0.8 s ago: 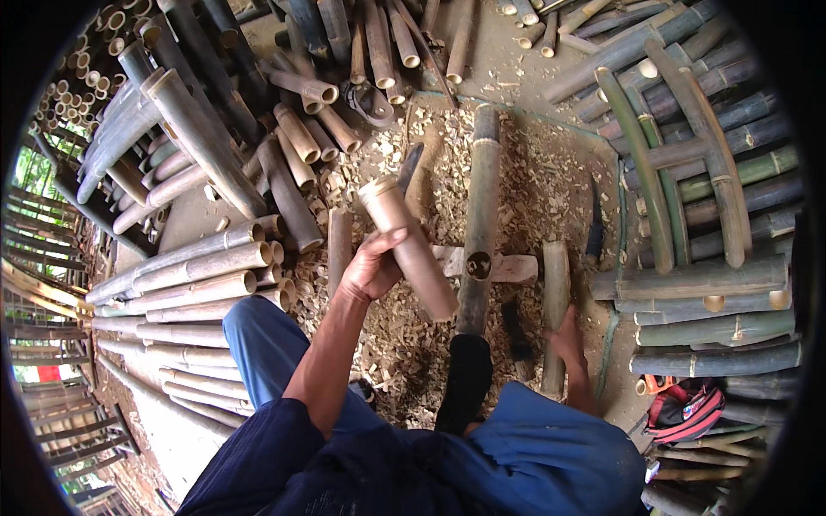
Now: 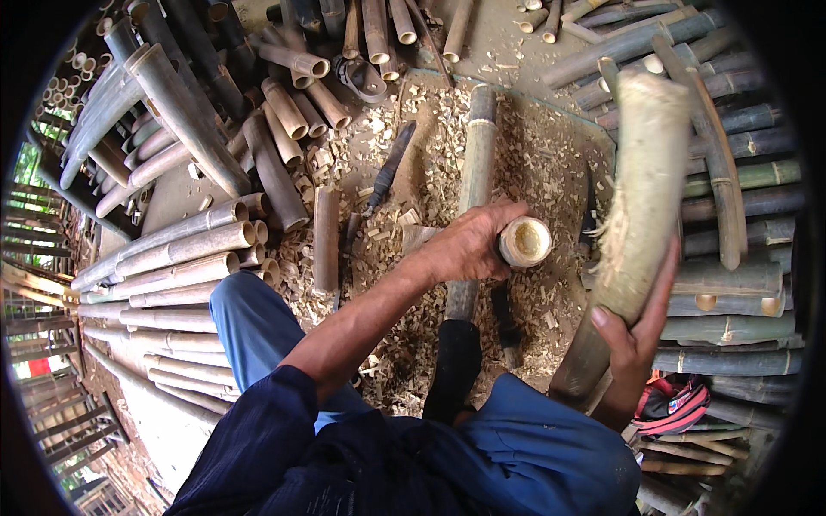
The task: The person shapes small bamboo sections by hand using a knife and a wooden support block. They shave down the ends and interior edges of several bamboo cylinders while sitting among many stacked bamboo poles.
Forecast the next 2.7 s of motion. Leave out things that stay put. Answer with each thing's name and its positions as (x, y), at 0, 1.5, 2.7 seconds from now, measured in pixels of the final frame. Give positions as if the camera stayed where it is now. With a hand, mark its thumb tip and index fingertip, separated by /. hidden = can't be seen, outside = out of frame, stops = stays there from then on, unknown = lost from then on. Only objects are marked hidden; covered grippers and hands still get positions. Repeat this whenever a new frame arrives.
long pale green bamboo section with frayed side: (632, 245) (545, 242) (560, 305)
left hand: (511, 273)/(535, 223) (508, 262)/(509, 211) (311, 213)/(277, 226)
right hand: (603, 311)/(666, 224) (541, 301)/(579, 207) (547, 318)/(576, 291)

